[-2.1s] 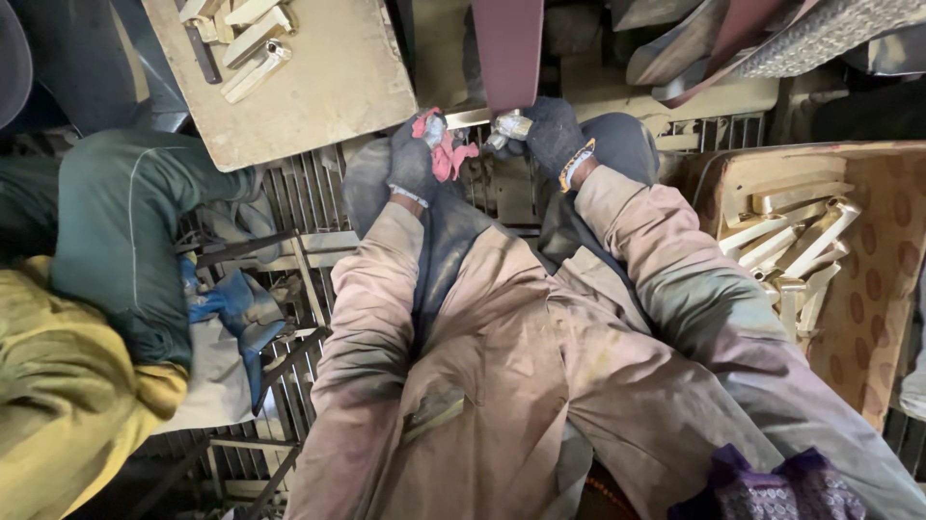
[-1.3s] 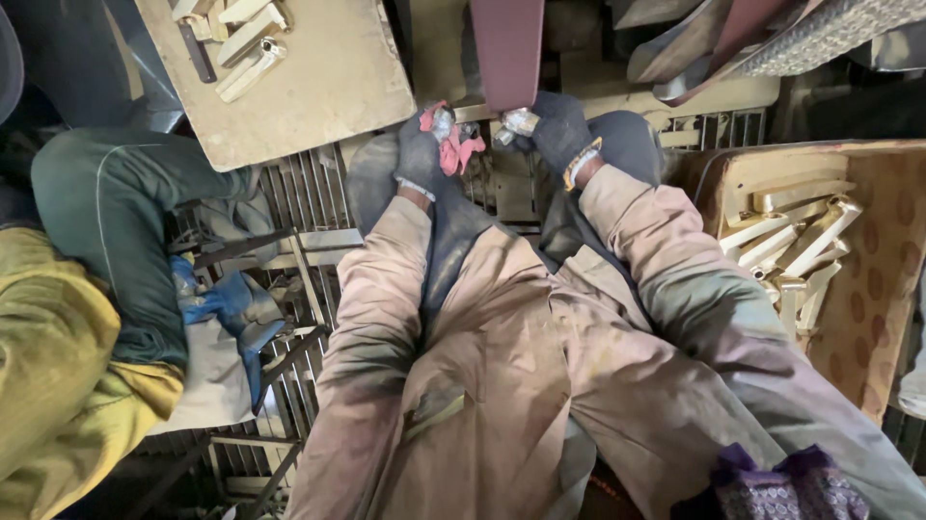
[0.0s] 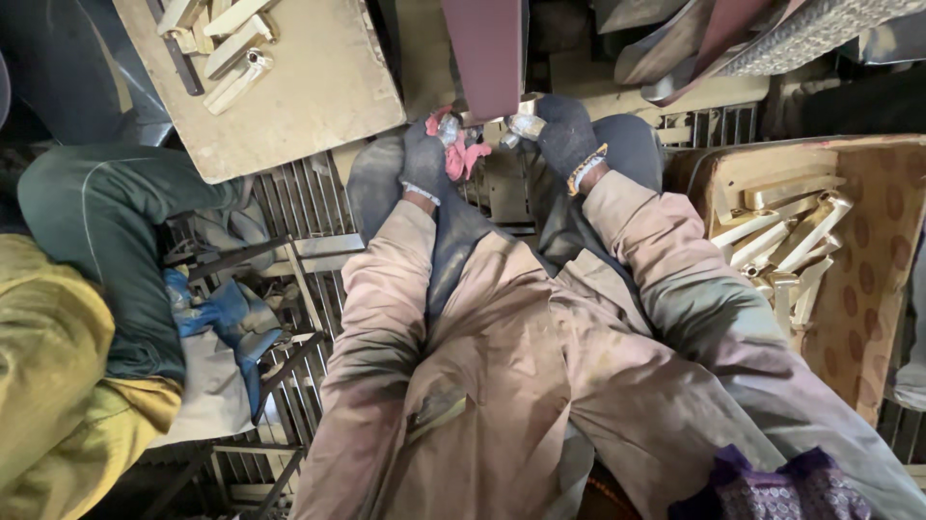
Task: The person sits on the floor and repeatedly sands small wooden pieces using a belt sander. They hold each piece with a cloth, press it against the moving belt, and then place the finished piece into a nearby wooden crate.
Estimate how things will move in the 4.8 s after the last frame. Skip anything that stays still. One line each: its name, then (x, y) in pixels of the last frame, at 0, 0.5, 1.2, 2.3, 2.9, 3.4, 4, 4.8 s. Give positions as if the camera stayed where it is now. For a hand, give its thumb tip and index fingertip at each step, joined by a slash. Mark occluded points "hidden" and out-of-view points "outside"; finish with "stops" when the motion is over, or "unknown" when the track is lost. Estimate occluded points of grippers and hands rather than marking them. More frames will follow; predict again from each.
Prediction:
brass lever handle: (495, 114) (512, 165) (521, 113) (513, 102) (507, 96) (502, 103) (499, 105) (506, 125)
left hand: (449, 125)/(451, 109) (485, 197)/(459, 155) (469, 129)/(471, 116) (471, 120)/(470, 105) (449, 105)/(451, 111) (457, 116)/(462, 101) (447, 104)/(456, 99) (447, 152)/(450, 152)
right hand: (513, 120)/(511, 121) (539, 179)/(531, 167) (550, 128)/(546, 100) (543, 98)/(538, 78) (534, 93)/(530, 74) (531, 93)/(526, 75) (527, 97)/(523, 80) (521, 127)/(528, 106)

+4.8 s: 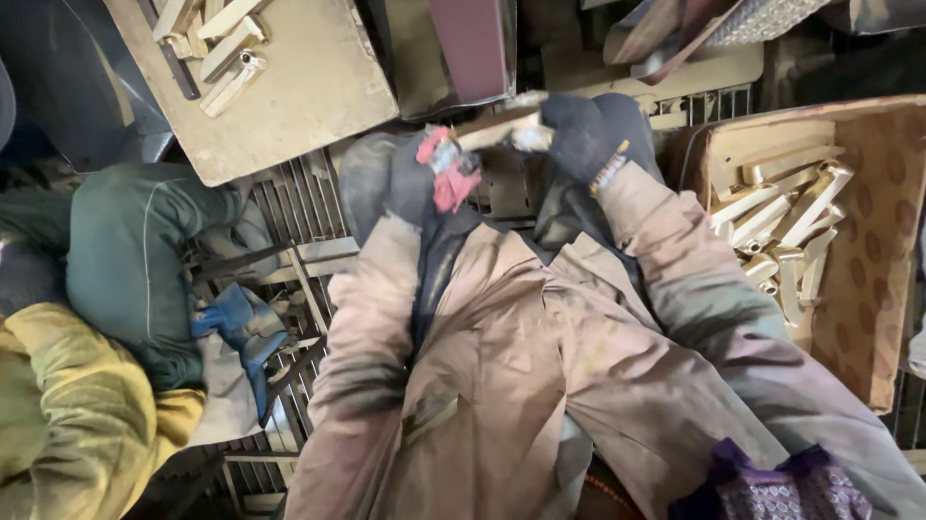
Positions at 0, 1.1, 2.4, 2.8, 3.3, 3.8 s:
brass lever handle: (492, 127) (504, 103) (505, 94) (492, 97) (479, 101) (470, 106)
left hand: (435, 157)/(438, 157) (454, 119)/(458, 104) (454, 108)/(457, 94) (435, 116)/(445, 101) (458, 136)/(430, 101) (416, 116)/(428, 108)
right hand: (507, 129)/(513, 107) (528, 116)/(528, 106) (531, 98)/(525, 92) (521, 102)/(515, 84) (505, 102)/(500, 101) (494, 106)/(490, 107)

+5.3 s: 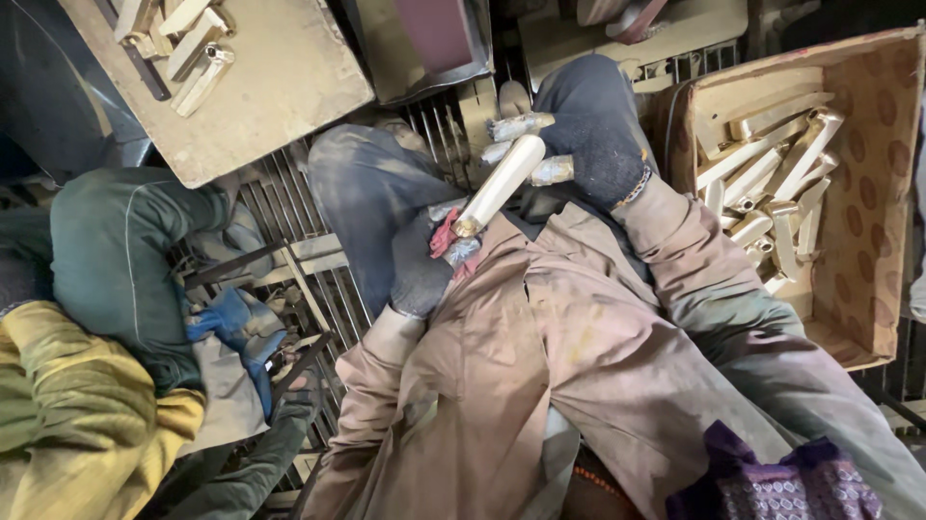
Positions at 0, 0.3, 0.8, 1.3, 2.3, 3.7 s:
brass lever handle: (501, 183) (502, 187) (491, 185) (422, 106) (493, 152) (562, 149)
left hand: (468, 243)/(458, 213) (473, 250)/(461, 216) (458, 239)/(446, 205) (398, 146)/(390, 115) (450, 199)/(459, 180) (475, 215)/(478, 193)
right hand: (532, 177)/(501, 135) (534, 180)/(508, 142) (522, 184)/(498, 148) (454, 109)/(456, 98) (515, 147)/(493, 108) (615, 123)/(589, 90)

